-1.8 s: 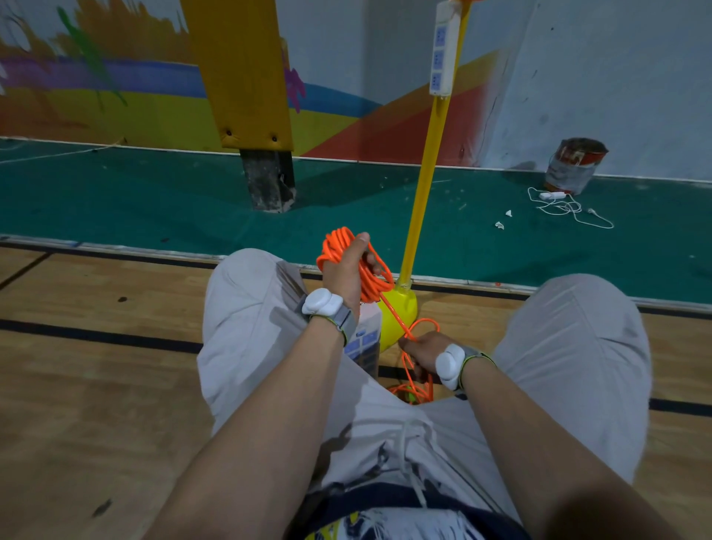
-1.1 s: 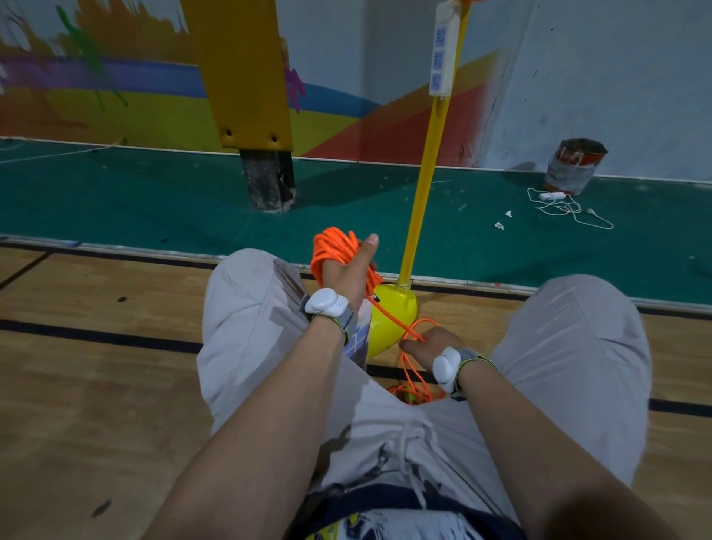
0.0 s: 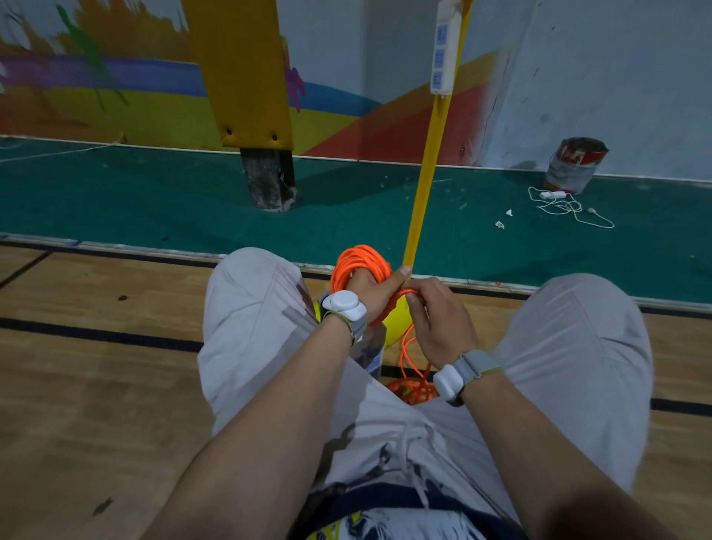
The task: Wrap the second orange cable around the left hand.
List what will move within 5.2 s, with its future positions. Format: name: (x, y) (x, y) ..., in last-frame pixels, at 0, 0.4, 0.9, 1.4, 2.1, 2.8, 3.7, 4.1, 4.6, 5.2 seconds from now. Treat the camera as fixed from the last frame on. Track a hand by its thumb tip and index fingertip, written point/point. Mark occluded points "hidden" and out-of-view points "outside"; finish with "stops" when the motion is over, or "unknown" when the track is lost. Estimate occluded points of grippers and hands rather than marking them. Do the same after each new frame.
orange extension cable with white power strip: (363, 262) (376, 269) (384, 281) (371, 267) (382, 272) (391, 306) (392, 313) (385, 299) (379, 291) (370, 283)
left hand: (411, 263)/(391, 291) (420, 262)/(404, 296) (418, 327)/(394, 320) (409, 299)/(375, 296) (414, 269)/(399, 294) (427, 273)/(414, 289) (418, 280)/(412, 290) (399, 261)/(397, 272) (383, 250)/(382, 261) (369, 244)/(369, 256)
right hand: (411, 294)/(405, 291) (411, 295)/(431, 289) (415, 302)/(419, 300) (412, 324)/(415, 318) (441, 285)/(438, 269) (436, 296)/(429, 294) (417, 325)/(411, 323) (407, 322)/(410, 339) (394, 325)/(403, 348) (402, 339)/(416, 363)

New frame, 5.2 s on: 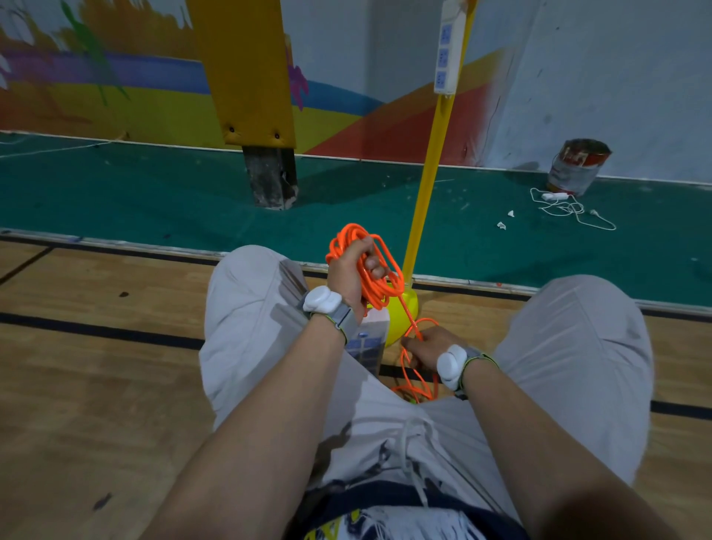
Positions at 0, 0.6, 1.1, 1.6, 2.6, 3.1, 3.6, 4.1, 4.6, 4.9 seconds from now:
orange extension cable with white power strip: (372, 282) (362, 275) (358, 269) (334, 248) (376, 271) (394, 316) (387, 283) (383, 272) (388, 311) (388, 303)
left hand: (371, 243)/(370, 255) (356, 236)/(356, 249) (355, 234)/(354, 246) (361, 242)/(368, 266) (408, 256)/(393, 287) (437, 301)/(426, 311) (419, 303)/(403, 306) (412, 276)/(400, 294) (418, 273)/(409, 295) (395, 251)/(399, 274)
right hand: (403, 339)/(416, 362) (402, 337)/(426, 357) (405, 338)/(429, 352) (408, 322)/(424, 338) (409, 291)/(420, 286) (424, 298)/(433, 288) (422, 296)/(426, 283) (427, 304)/(421, 305) (436, 287)/(434, 285) (421, 342)/(419, 340)

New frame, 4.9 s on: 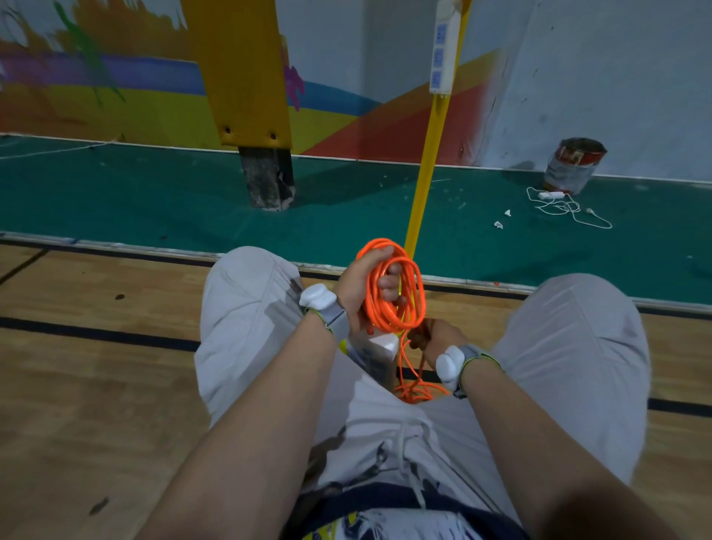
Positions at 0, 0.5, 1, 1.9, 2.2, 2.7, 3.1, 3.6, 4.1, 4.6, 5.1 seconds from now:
orange extension cable with white power strip: (385, 304) (385, 299) (375, 284) (359, 272) (358, 270) (349, 256) (332, 244) (344, 249) (368, 264) (393, 313) (391, 314)
left hand: (392, 252)/(396, 275) (389, 247)/(390, 268) (364, 235)/(367, 253) (355, 231)/(355, 246) (359, 228)/(357, 249) (353, 234)/(356, 244) (372, 232)/(362, 271) (387, 247)/(379, 281) (408, 265)/(382, 290) (413, 252)/(409, 296) (429, 283)/(406, 313)
right hand: (419, 343)/(417, 340) (430, 299)/(423, 299) (412, 340)/(416, 348) (409, 326)/(422, 353) (409, 331)/(423, 355) (406, 334)/(423, 360) (416, 317)/(433, 341) (411, 310)/(427, 315) (420, 284)/(422, 281) (426, 280)/(440, 283) (429, 286)/(431, 283)

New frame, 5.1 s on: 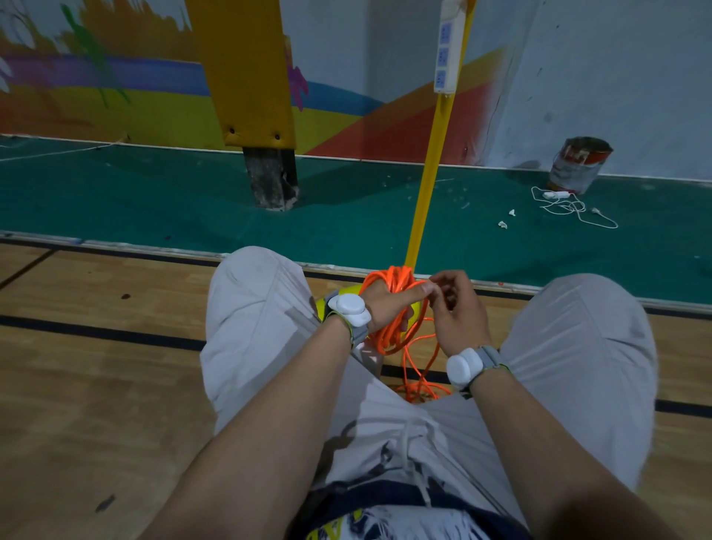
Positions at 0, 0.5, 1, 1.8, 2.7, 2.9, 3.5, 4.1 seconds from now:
orange extension cable with white power strip: (395, 314) (392, 307) (391, 315) (394, 315) (380, 293) (373, 284) (363, 273) (344, 246)
left hand: (434, 283)/(411, 312) (421, 284)/(411, 295) (420, 281)/(413, 294) (413, 267)/(409, 287) (383, 247)/(385, 263) (375, 243)/(379, 259) (358, 232)/(362, 249) (375, 230)/(369, 259)
right hand: (434, 286)/(436, 283) (420, 313)/(416, 306) (437, 286)/(436, 282) (428, 337)/(425, 322) (412, 316)/(420, 343) (417, 308)/(433, 338) (413, 329)/(432, 348) (411, 336)/(428, 365)

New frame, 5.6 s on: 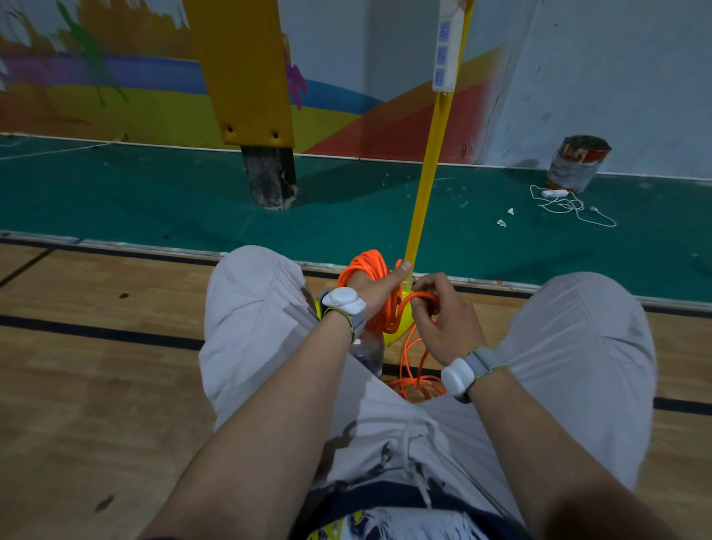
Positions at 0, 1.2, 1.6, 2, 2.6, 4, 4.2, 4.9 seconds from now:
orange extension cable with white power strip: (373, 271) (391, 318) (392, 316) (396, 317) (395, 309) (396, 306) (389, 298) (382, 287)
left hand: (411, 259)/(386, 291) (425, 313)/(406, 311) (423, 304)/(401, 305) (431, 305)/(421, 305) (419, 292)/(412, 298) (409, 266)/(406, 279) (392, 255)/(394, 268) (381, 247)/(382, 260)
right hand: (417, 299)/(418, 292) (419, 296)/(422, 291) (431, 324)/(411, 303) (440, 310)/(422, 292) (434, 307)/(425, 291) (423, 324)/(424, 330) (419, 314)/(417, 314) (413, 326)/(416, 334)

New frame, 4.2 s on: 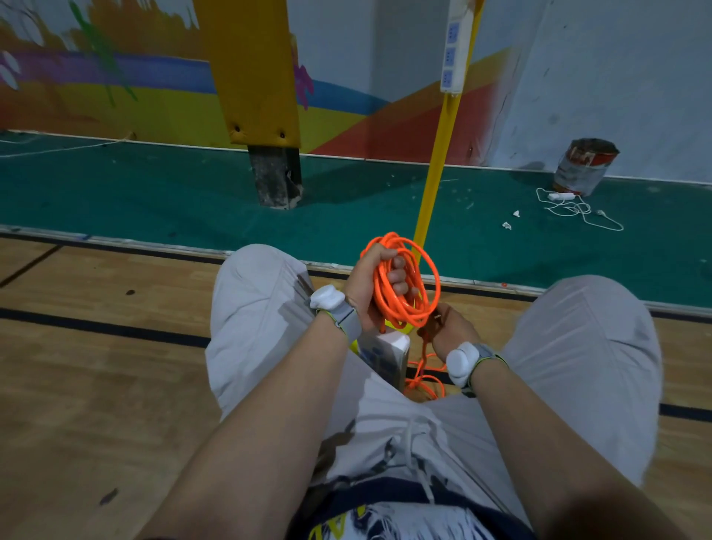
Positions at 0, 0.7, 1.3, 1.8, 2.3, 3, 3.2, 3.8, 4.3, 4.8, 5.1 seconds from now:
orange extension cable with white power strip: (394, 298) (386, 288) (376, 280) (374, 278) (368, 270) (350, 251) (357, 251) (382, 265) (395, 303) (394, 295) (398, 302)
left hand: (397, 256)/(399, 268) (386, 247)/(387, 260) (373, 242)/(375, 254) (371, 240)/(370, 253) (366, 238)/(367, 249) (378, 250)/(381, 270) (390, 252)/(385, 277) (405, 280)/(388, 285) (420, 275)/(410, 281) (409, 277)/(407, 285) (416, 281)/(418, 284)
right hand: (423, 315)/(421, 315) (417, 327)/(419, 335) (416, 338)/(419, 355) (418, 343)/(425, 358) (415, 326)/(425, 361) (426, 317)/(440, 334) (419, 316)/(432, 323) (419, 293)/(425, 285) (418, 295)/(437, 287) (433, 314)/(426, 292) (420, 323)/(421, 314)

